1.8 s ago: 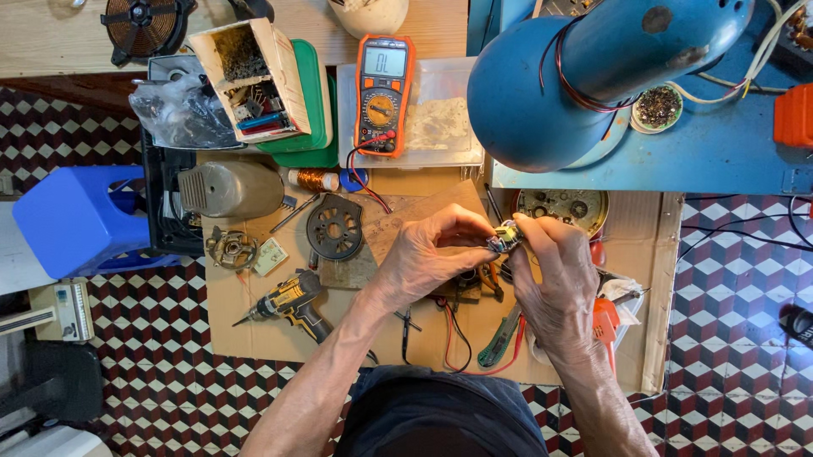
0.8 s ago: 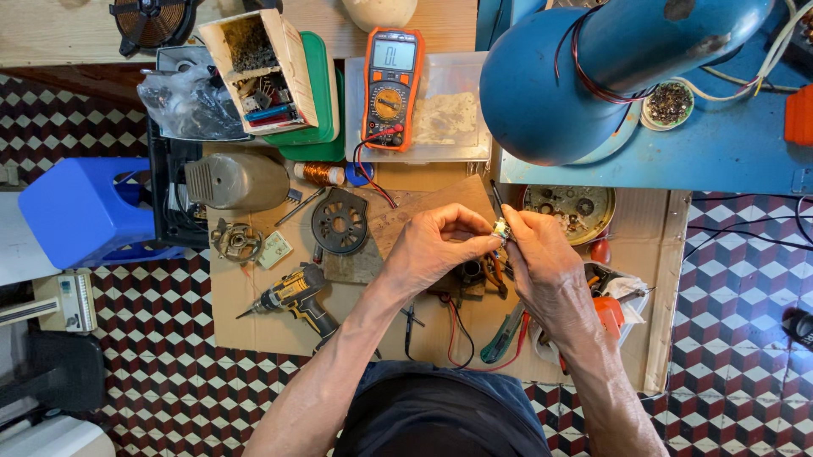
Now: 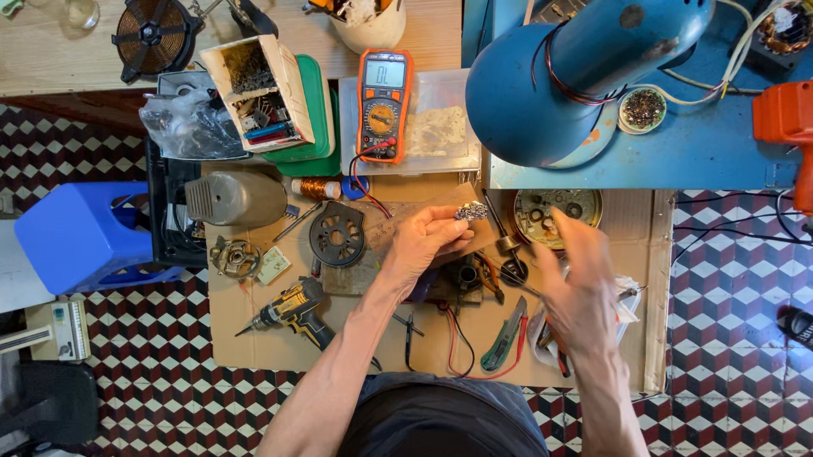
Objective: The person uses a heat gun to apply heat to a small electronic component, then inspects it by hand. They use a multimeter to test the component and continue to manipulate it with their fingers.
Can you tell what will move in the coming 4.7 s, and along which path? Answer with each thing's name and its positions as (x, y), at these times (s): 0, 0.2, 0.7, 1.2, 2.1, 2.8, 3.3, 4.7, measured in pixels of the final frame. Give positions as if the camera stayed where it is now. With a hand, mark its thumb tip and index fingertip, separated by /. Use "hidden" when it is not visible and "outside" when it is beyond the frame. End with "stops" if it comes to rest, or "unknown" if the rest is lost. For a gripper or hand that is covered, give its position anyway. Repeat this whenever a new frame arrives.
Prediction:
small circuit board: (471, 211) (469, 212) (466, 214) (460, 215) (471, 208) (468, 215) (477, 229) (497, 293)
orange soldering gun: (587, 323) (584, 325) (586, 327) (606, 335) (585, 288) (589, 300) (588, 324) (610, 334)
left hand: (460, 223)/(462, 213) (455, 224)/(458, 215) (450, 225)/(454, 216) (447, 212)/(455, 200) (468, 214)/(472, 190) (468, 225)/(461, 204) (473, 242)/(463, 229) (485, 300)/(484, 281)
right hand: (540, 253)/(560, 219) (591, 328)/(626, 315) (586, 360)/(620, 335) (601, 366)/(642, 346) (528, 299)/(529, 299) (546, 322)/(541, 304) (585, 352)/(623, 338) (508, 315)/(518, 286)

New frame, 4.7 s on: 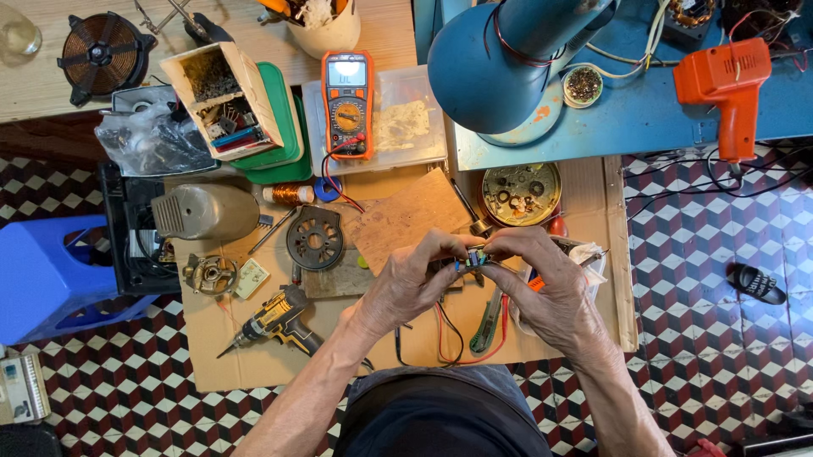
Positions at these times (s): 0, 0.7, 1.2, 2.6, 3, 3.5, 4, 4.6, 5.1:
small circuit board: (473, 259) (476, 264) (477, 262) (449, 168) (438, 180) (426, 166) (427, 170) (430, 185) (434, 189)
orange soldering gun: (537, 283) (537, 283) (537, 283) (560, 292) (577, 309) (656, 162) (640, 156) (564, 259) (548, 257)
left hand: (462, 270)/(459, 250) (462, 273)/(461, 252) (465, 274)/(462, 254) (439, 174)/(452, 161) (431, 184)/(443, 171) (417, 176)/(429, 166) (414, 178)/(430, 171) (421, 191)/(432, 175) (425, 194)/(437, 176)
right hand: (485, 277)/(490, 249) (481, 281)/(479, 247) (481, 280)/(480, 250) (555, 328)/(595, 303) (584, 337)/(614, 312) (601, 164)/(610, 163) (592, 160)/(619, 141) (513, 271)/(513, 266) (500, 277)/(503, 273)

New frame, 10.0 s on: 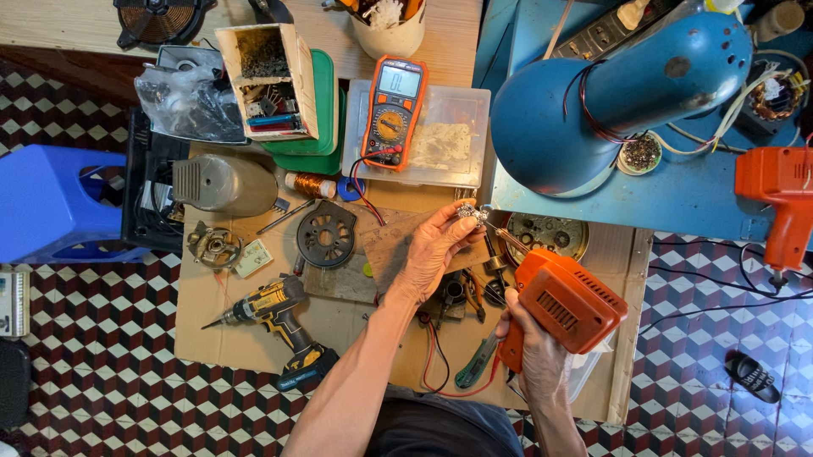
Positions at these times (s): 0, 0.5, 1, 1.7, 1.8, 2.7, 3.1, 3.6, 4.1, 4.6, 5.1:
orange soldering gun: (568, 301) (569, 300) (574, 292) (581, 288) (581, 288) (577, 283) (577, 284) (573, 286) (564, 293) stops
right hand: (511, 299)/(513, 303) (513, 300)/(516, 300) (518, 296)/(522, 295) (527, 294)/(528, 290) (525, 295)/(526, 291) (521, 288)/(521, 295) (521, 292)/(523, 295) (518, 292)/(520, 293) (512, 301)/(519, 296) (513, 304)/(516, 303) (510, 304)/(512, 305)

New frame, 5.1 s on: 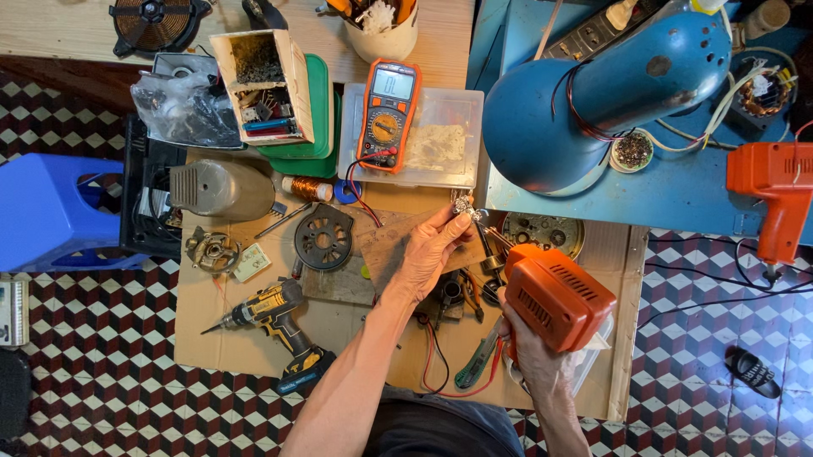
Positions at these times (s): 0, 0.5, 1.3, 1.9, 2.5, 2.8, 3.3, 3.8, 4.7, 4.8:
right hand: (507, 303)/(510, 305) (508, 305)/(512, 302) (506, 302)/(515, 289) (508, 302)/(521, 286) (509, 306)/(512, 300) (507, 304)/(510, 298) (509, 305)/(518, 292) stops

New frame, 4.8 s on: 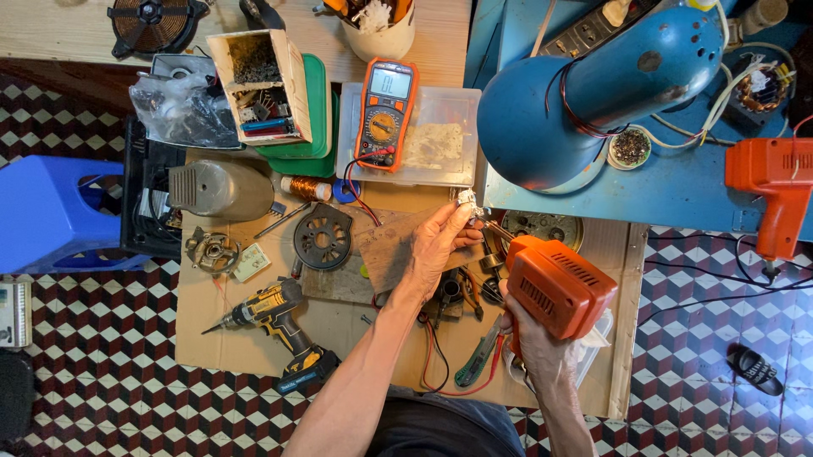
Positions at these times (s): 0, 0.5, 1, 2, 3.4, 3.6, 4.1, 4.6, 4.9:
small circuit board: (469, 203) (468, 205) (432, 230) hidden (448, 241) (448, 241) hidden hidden hidden
orange soldering gun: (559, 286) (581, 299) (618, 346) (569, 333) (585, 304) (605, 322) (615, 273) (605, 268) (606, 270)
tiny capacitor: hidden hidden hidden (439, 246) hidden hidden (515, 213) stops
left hand: (465, 209)/(478, 209) (464, 211)/(476, 212) (440, 239)/(422, 232) (426, 254)/(447, 210) (455, 287)/(464, 270) (473, 275)/(476, 254) (515, 227)/(508, 199) stops
right hand: (511, 298)/(520, 287) (526, 306)/(531, 296) (564, 335)/(567, 331) (588, 352)/(624, 332) (590, 334)/(622, 315) (592, 347)/(614, 334) (568, 307)/(581, 286) (567, 299)/(571, 281) (565, 292)/(565, 275)

